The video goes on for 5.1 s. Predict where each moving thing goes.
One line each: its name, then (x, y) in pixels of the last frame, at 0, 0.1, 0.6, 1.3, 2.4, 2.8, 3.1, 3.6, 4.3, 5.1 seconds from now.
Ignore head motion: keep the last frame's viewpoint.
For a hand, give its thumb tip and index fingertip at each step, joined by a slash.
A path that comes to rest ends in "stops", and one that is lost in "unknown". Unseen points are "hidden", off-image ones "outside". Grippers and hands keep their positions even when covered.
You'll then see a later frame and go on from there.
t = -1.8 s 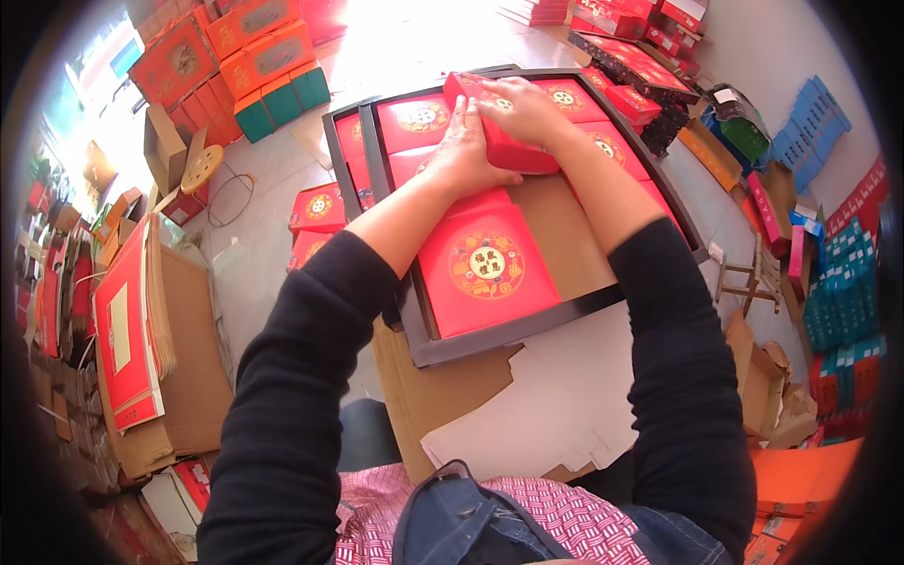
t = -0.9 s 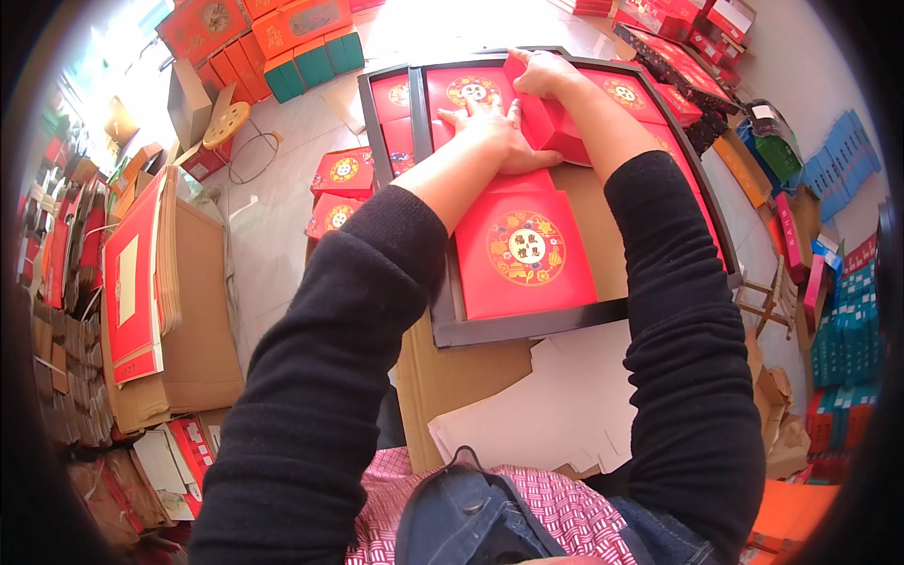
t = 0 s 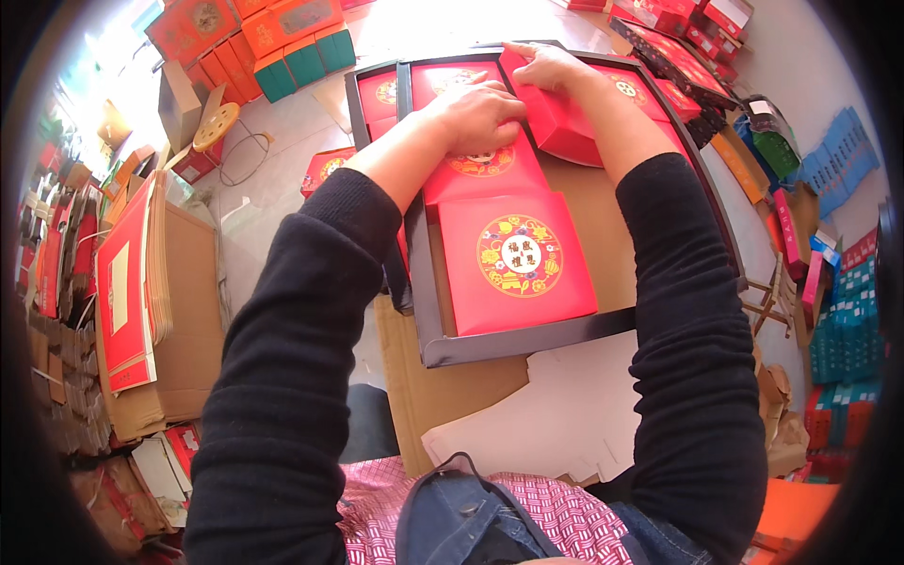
red gift box with gold emblem: (554, 113) (556, 112) (549, 105) (527, 78) stops
red gift box with gold emblem: hidden hidden hidden (328, 227) (264, 175) (753, 181) (647, 220) (601, 185) (600, 201) (638, 197)
black floral tray of red boxes: (551, 198) (551, 198) (551, 198) (551, 198) (551, 198) (551, 198) (551, 198) (551, 198) (551, 198) (536, 154)
left hand: (513, 128)/(524, 115) (509, 122)/(520, 115) (515, 115)/(506, 84) (332, 258)/(325, 261) (237, 98)/(254, 82) (594, 197)/(581, 195) (554, 234)/(555, 207) (540, 241)/(549, 203) (528, 234)/(546, 205) (396, 216)/(367, 174)
right hand: (517, 79)/(505, 47) (516, 84)/(504, 49) (557, 155)/(543, 89) (621, 256)/(613, 218) (604, 175)/(625, 26) (798, 260)/(848, 225) (691, 246)/(717, 210) (647, 231)/(622, 196) (591, 257)/(568, 188) (629, 184)/(648, 135)

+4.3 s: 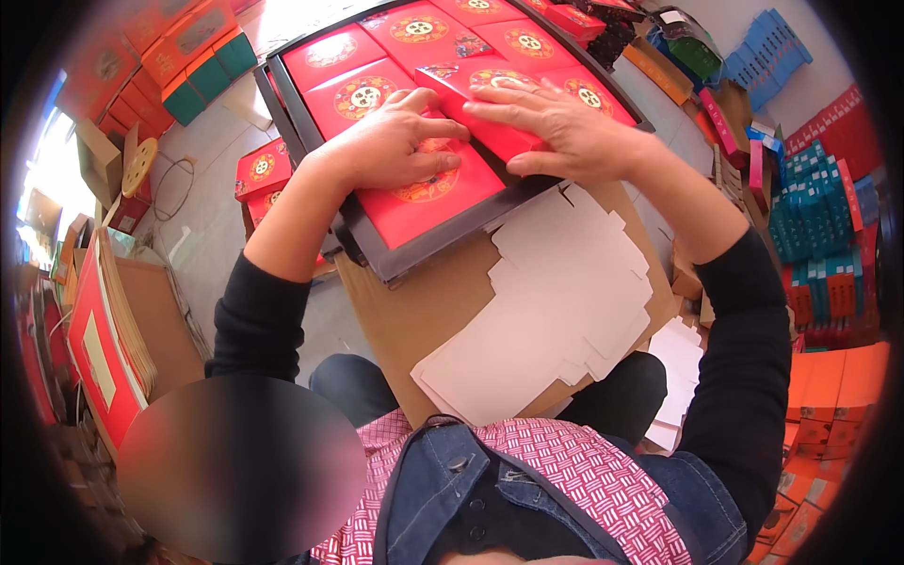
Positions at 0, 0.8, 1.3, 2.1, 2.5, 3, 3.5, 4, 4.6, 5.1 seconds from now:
red gift box with gold emblem: (494, 102) (526, 88) stops
black floral tray of red boxes: (449, 99) (446, 92) (458, 98) (429, 94) (418, 79) (431, 74) stops
flat white box blank: (675, 370) (675, 370) (675, 370) (675, 370) (675, 370) (675, 370) (675, 370) (675, 370) (675, 365) (652, 377)
left hand: (449, 162)/(460, 134) (324, 181)/(288, 154) (308, 199)/(282, 166) (318, 151)/(316, 123) (302, 135)/(282, 114) (326, 274)/(337, 273) (359, 264)/(360, 266) (347, 292)/(359, 292) (349, 270)/(354, 270) (310, 287)/(294, 293)
right hand: (512, 166)/(474, 111) (532, 95)/(542, 50) (635, 72)/(630, 77) (599, 95)/(588, 95) (582, 80)/(568, 82) (651, 428)/(657, 430) (603, 482)/(595, 461) (568, 360)/(571, 347) (662, 347)/(660, 348) (689, 311)/(690, 314)

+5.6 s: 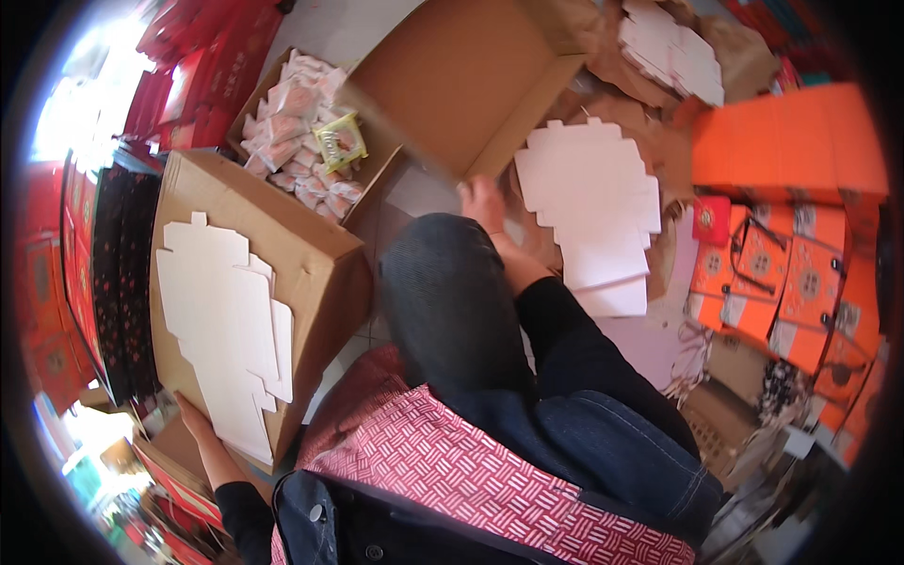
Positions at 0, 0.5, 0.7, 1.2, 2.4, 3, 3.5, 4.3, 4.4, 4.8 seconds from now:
empty brown cardboard tray: (459, 82) (507, 104) (506, 103) (177, 61) outside (309, 560) (291, 548) stops
cardboard tray with blue sides: hidden hidden hidden (190, 381) (190, 381) (190, 381) (190, 381) (251, 383) (250, 396) (250, 396)
red gift box with gold emblem: hidden hidden hidden (149, 343) (149, 343) (149, 343) (149, 343) (149, 343) (149, 343) (252, 380)
left hand: (175, 389)/(184, 390) (175, 377)/(188, 378) (183, 392)/(188, 388) (230, 410)/(235, 387) (330, 554)/(327, 551) (371, 548)/(363, 535) (241, 345)/(223, 339) (338, 391)/(338, 385) (319, 409)/(313, 407) (266, 401)/(270, 408)
right hand: (466, 186)/(475, 183) (558, 207)/(566, 204) (580, 213)/(583, 207) (419, 157)/(417, 128) (250, 436)/(229, 445) (287, 405)/(261, 410) (315, 398)/(277, 394) (324, 388)/(288, 377) (324, 384)/(287, 376) (312, 388)/(271, 382)

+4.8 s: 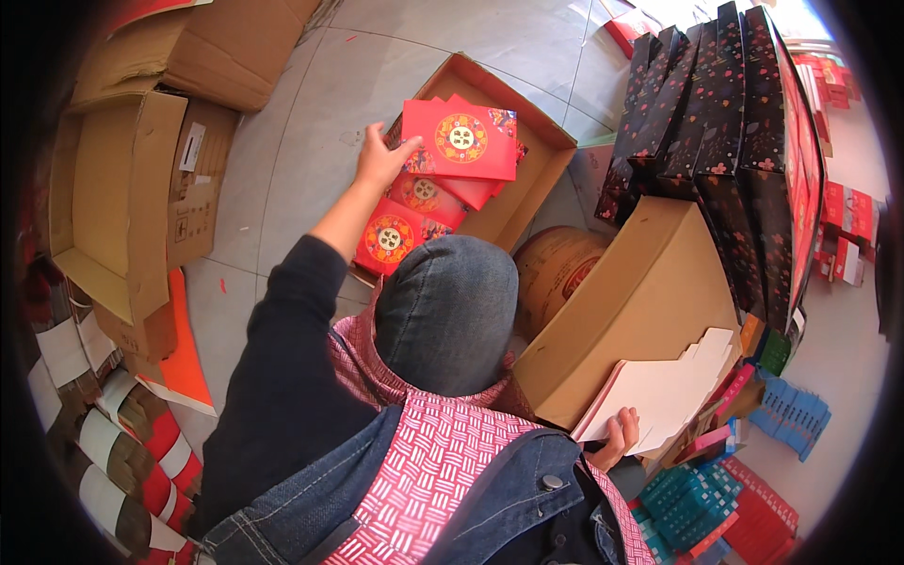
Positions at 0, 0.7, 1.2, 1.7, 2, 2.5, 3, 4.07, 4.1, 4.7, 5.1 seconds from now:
red gift box with gold emblem: (459, 138) (510, 102) (496, 132) (488, 167) (538, 175) (549, 170) stops
red gift box with gold emblem: (476, 191) (476, 191) (476, 191) (476, 191) (476, 191) (480, 120) (499, 126) (518, 133) (520, 138) (510, 139) (511, 144)
red gift box with gold emblem: hidden (516, 178) (516, 178) (516, 178) (516, 178) (516, 178) (481, 155) (501, 178) (504, 181) (509, 182) (526, 165)
red gift box with gold emblem: (427, 195) (427, 195) (427, 195) (427, 195) (427, 195) (427, 195) (427, 195) (427, 195) (427, 195) (427, 195) (407, 181)
left hand: (416, 145)/(387, 128) (502, 111)/(478, 59) (479, 153)/(499, 90) (457, 162)/(453, 141) (537, 184)/(523, 154) (451, 103)/(407, 114) (455, 141)/(450, 129) (515, 149)/(496, 115) (513, 149)/(497, 119) (483, 149)/(472, 147) (430, 183)/(432, 160)
right hand: (579, 430)/(611, 421) (576, 430)/(610, 423) (573, 433)/(604, 427) (570, 429)/(605, 421) (574, 426)/(606, 418) (571, 433)/(603, 421) (528, 189)/(540, 137) (527, 164)/(553, 173) (531, 165)/(560, 171) (536, 150)/(574, 162) (522, 132)/(575, 133)

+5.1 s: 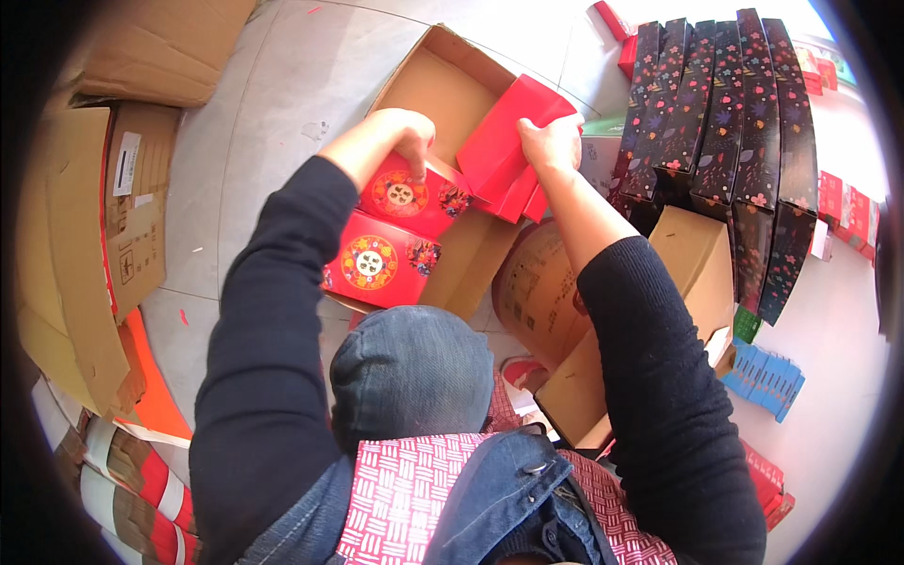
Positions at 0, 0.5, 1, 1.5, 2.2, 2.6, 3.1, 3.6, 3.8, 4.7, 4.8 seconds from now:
cardboard tray with blue sides: (431, 177) (431, 177) (431, 177) (431, 177) (431, 177) (431, 177) (431, 177) (432, 198) (417, 197) (454, 197) (454, 197)
red gift box with gold emblem: (511, 137) (554, 108) (506, 150) (524, 136) stops
red gift box with gold emblem: (407, 192) (405, 139) (484, 128) (499, 118) stops
pair of red gift boxes: (374, 263) (374, 263) (374, 263) (374, 263) (373, 257) (424, 139) (449, 93) stops
left hand: (416, 182)/(415, 153) (395, 138)/(387, 108) (495, 151)/(470, 123) (327, 271)/(328, 280) (357, 261)/(369, 267) (385, 127)/(384, 121) (389, 181)/(389, 171) (370, 183)/(356, 156) (310, 227)/(294, 219) (490, 208)/(511, 181) (491, 213)/(505, 188)
right hand: (523, 124)/(580, 127) (590, 86)/(632, 103) (538, 111)/(576, 120) (400, 222)/(411, 203) (397, 263)/(398, 250) (433, 177)/(470, 171) (550, 226)/(552, 193) (689, 452)/(679, 405) (688, 475)/(674, 432) (703, 455)/(693, 414) (704, 453)/(693, 413)

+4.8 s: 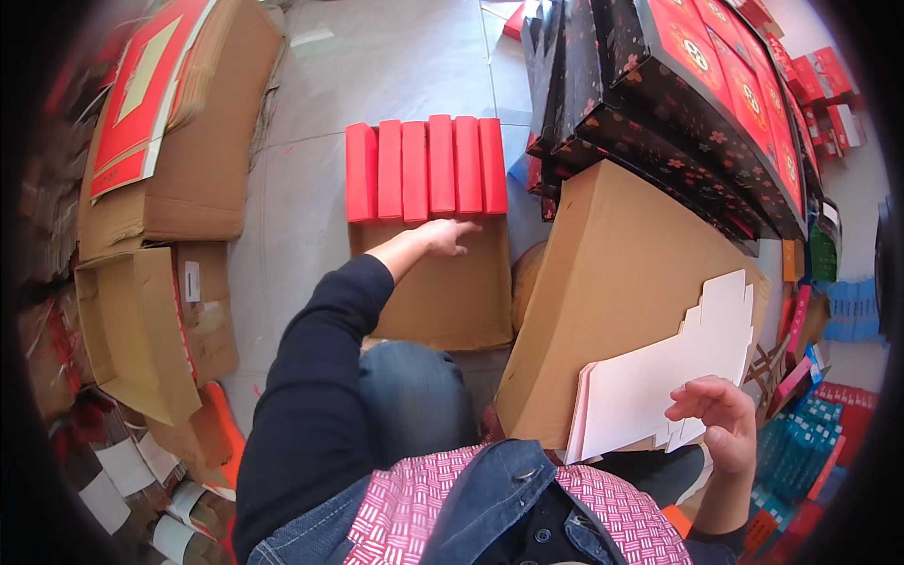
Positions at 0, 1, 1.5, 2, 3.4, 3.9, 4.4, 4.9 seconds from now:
flat white box blank with red face: (667, 367) (685, 371) (687, 392) (708, 550) (684, 379) (675, 346) stops
left hand: (464, 256)/(474, 230) (572, 445)/(591, 400) (553, 451)/(586, 431) (547, 446)/(576, 429) (622, 451)/(634, 451) (534, 432)/(563, 408) (401, 442)/(383, 413) (386, 434)/(404, 426)
right hand: (711, 433)/(692, 384) (605, 464)/(640, 426) (611, 441)/(630, 428) outside (643, 513)/(655, 517) (631, 509)/(635, 515) (615, 476)/(610, 472) (614, 475)/(608, 470)

